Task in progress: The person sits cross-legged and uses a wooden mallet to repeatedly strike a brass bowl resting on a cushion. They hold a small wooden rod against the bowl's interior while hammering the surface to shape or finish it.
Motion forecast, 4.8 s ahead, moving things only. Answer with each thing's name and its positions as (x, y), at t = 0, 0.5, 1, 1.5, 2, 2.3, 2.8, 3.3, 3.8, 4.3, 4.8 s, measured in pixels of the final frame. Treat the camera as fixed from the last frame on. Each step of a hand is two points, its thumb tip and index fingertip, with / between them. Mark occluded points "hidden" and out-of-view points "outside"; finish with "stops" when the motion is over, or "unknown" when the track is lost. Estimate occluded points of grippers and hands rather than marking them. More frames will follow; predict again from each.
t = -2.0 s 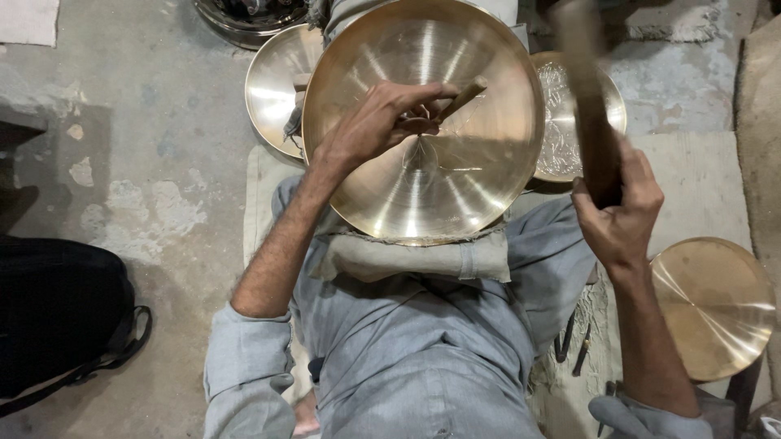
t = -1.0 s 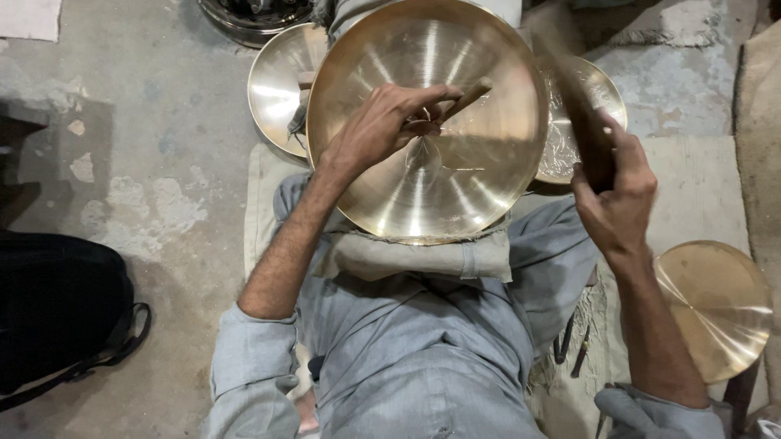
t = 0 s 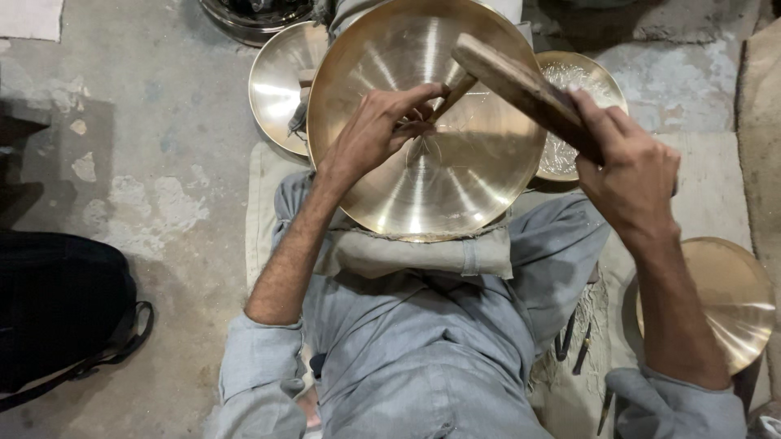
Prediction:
wooden mallet stick: (555, 110) (558, 97) (575, 76) (577, 56) (564, 61) (570, 59) (545, 74) (545, 85) (542, 58) (544, 50) (527, 57)
small rod chisel: (450, 98) (447, 97) (443, 98) (436, 97) (430, 99) (428, 98) (423, 101) (422, 100) (420, 102) (419, 105) (416, 107)
left hand: (428, 125)/(445, 91) (425, 126)/(441, 91) (426, 129)/(440, 95) (422, 130)/(430, 91) (418, 128)/(425, 94) (418, 131)/(424, 94) (415, 131)/(420, 92) (416, 134)/(418, 95) (417, 132)/(416, 99) stops
right hand: (583, 145)/(584, 105) (586, 127)/(588, 72) (575, 123)/(583, 59) (572, 107)/(572, 41) (573, 98)/(569, 30) (567, 95)/(564, 41) (561, 97)/(554, 45) (559, 95)/(549, 42) (551, 96)/(547, 34) (558, 90)/(547, 34) (548, 89)/(536, 34)

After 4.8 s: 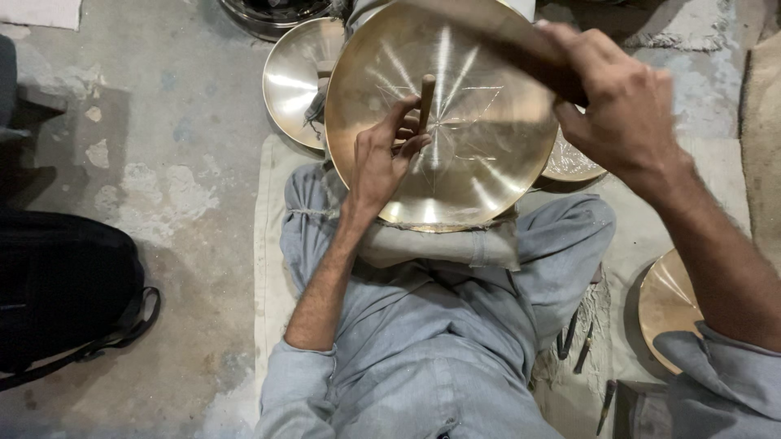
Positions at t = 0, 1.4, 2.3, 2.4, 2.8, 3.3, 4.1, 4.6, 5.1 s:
wooden mallet stick: (537, 59) (541, 45) (539, 67) (544, 76) (518, 51) (514, 53) (510, 55) (518, 75) (538, 82)
small rod chisel: (425, 106) (419, 111) (413, 120) (413, 121) (413, 123) (412, 127) (413, 136) stops
left hand: (428, 134)/(424, 100) (420, 143)/(415, 104) (422, 147)/(409, 112) (419, 149)/(409, 112) (421, 150)/(408, 116) (421, 150)/(409, 118) (422, 156)/(408, 128) (426, 159)/(410, 131) (421, 163)/(410, 131)
right hand: (556, 90)/(546, 36) (553, 78)/(545, 38) (549, 87)/(534, 35) (554, 84)/(528, 48) (546, 87)/(522, 34) (547, 82)/(520, 40) (543, 77)/(516, 37) (535, 80)/(508, 40) (544, 88)/(514, 52)

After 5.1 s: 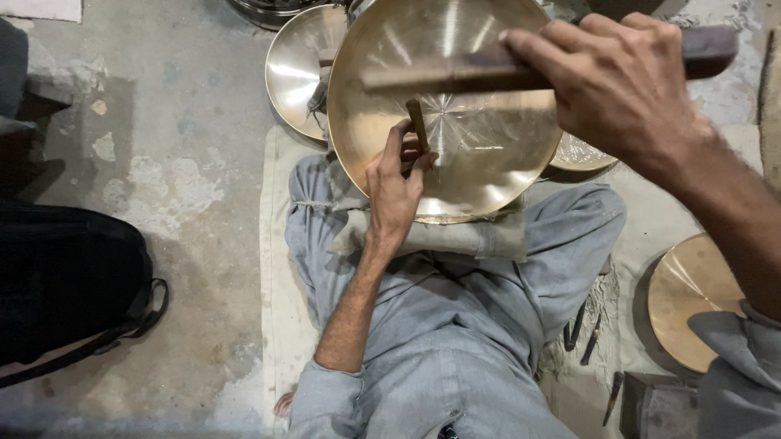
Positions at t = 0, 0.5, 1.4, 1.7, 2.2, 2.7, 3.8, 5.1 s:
wooden mallet stick: (547, 68) (554, 73) (548, 76) (523, 73) (543, 83) (542, 90) (593, 70) (563, 86)
small rod chisel: (419, 128) (418, 131) (417, 139) (418, 139) (422, 142) (426, 145) (319, 151) (419, 72)
left hand: (426, 153)/(415, 120) (428, 156)/(413, 122) (431, 160)/(414, 129) (433, 162)/(414, 132) (427, 165)/(417, 129) (431, 166)/(420, 129) (343, 160)/(322, 144) (435, 102)/(420, 67)
right hand: (553, 74)/(522, 37) (548, 86)/(524, 48) (549, 81)/(516, 41) (540, 76)/(502, 36) (543, 89)/(513, 59) (550, 94)/(523, 64) (554, 140)/(584, 110) (555, 167)/(565, 128)

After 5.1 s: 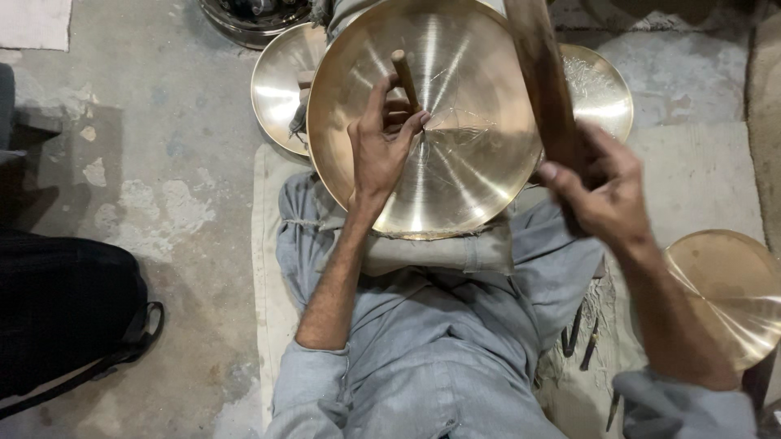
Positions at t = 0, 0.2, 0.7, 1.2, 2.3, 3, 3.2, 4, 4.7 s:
wooden mallet stick: (549, 91) (569, 75) (573, 30) (552, 22) (545, 34) (518, 38) (533, 54) (539, 68) (576, 59)
small rod chisel: (406, 83) (405, 84) (412, 86) (410, 81) (420, 88) (426, 90) (429, 90) (438, 97) (446, 103)
left hand: (423, 112)/(407, 78) (425, 110)/(405, 78) (428, 113)/(409, 79) (427, 112)/(408, 79) (430, 119)/(417, 85) (434, 121)/(424, 87) (431, 123)/(423, 86) (433, 131)/(434, 96) (437, 136)/(441, 96)
right hand: (546, 172)/(554, 133) (561, 136)/(583, 71) (579, 59)/(577, 21) (561, 50)/(556, 8) (555, 58)/(553, 22) (562, 63)/(544, 20) (564, 67)/(541, 34) (573, 89)/(555, 47) (575, 85)/(583, 29)

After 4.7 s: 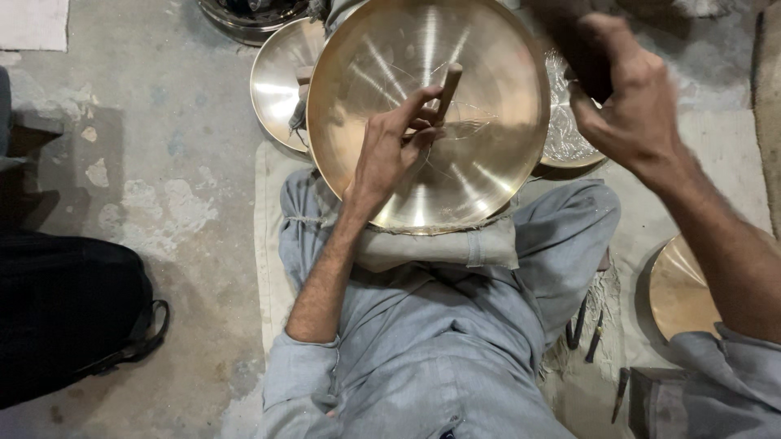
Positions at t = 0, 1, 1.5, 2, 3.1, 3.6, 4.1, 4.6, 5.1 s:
wooden mallet stick: (578, 49) (560, 65) (540, 77) (531, 97) (521, 110) (576, 112) (601, 91) (568, 117) (526, 131)
small rod chisel: (447, 96) (450, 102) (452, 104) (456, 111) (454, 121) (460, 124) (459, 127) (459, 130) (459, 134)
left hand: (438, 130)/(441, 90) (439, 137)/(446, 98) (438, 137)/(449, 101) (437, 144)/(448, 105) (434, 147)/(452, 113) (434, 150)/(455, 119) (431, 155)/(456, 121) (432, 159)/(458, 121) (431, 161)/(457, 128)
right hand: (578, 75)/(586, 18) (575, 95)/(586, 46) (585, 99)/(579, 73) (583, 125)/(576, 95) (570, 143)/(568, 124) (556, 155)/(564, 124) (556, 161)/(571, 129) (557, 164)/(574, 134) (565, 175)/(567, 148)

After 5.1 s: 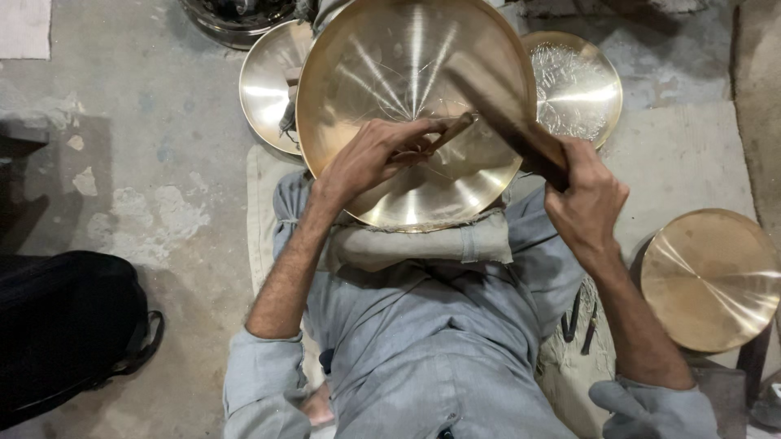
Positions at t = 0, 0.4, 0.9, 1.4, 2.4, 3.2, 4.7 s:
wooden mallet stick: (515, 128) (589, 96) (565, 125) (535, 138) (508, 147) (511, 159) (559, 205)
small rod chisel: (449, 133) (448, 137) (451, 138) (449, 142) (446, 148) (444, 153) (437, 161)
left hand: (422, 161)/(447, 126) (420, 164)/(444, 131) (423, 162)/(450, 134) (424, 168)/(448, 137) (420, 168)/(443, 143) (419, 176)/(443, 148) (418, 178)/(436, 153)
right hand: (555, 171)/(556, 143) (532, 178)/(557, 139) (541, 177)/(556, 150) (547, 184)/(556, 162) (548, 194)/(546, 166) (550, 205)/(549, 175) (540, 221)/(550, 199)

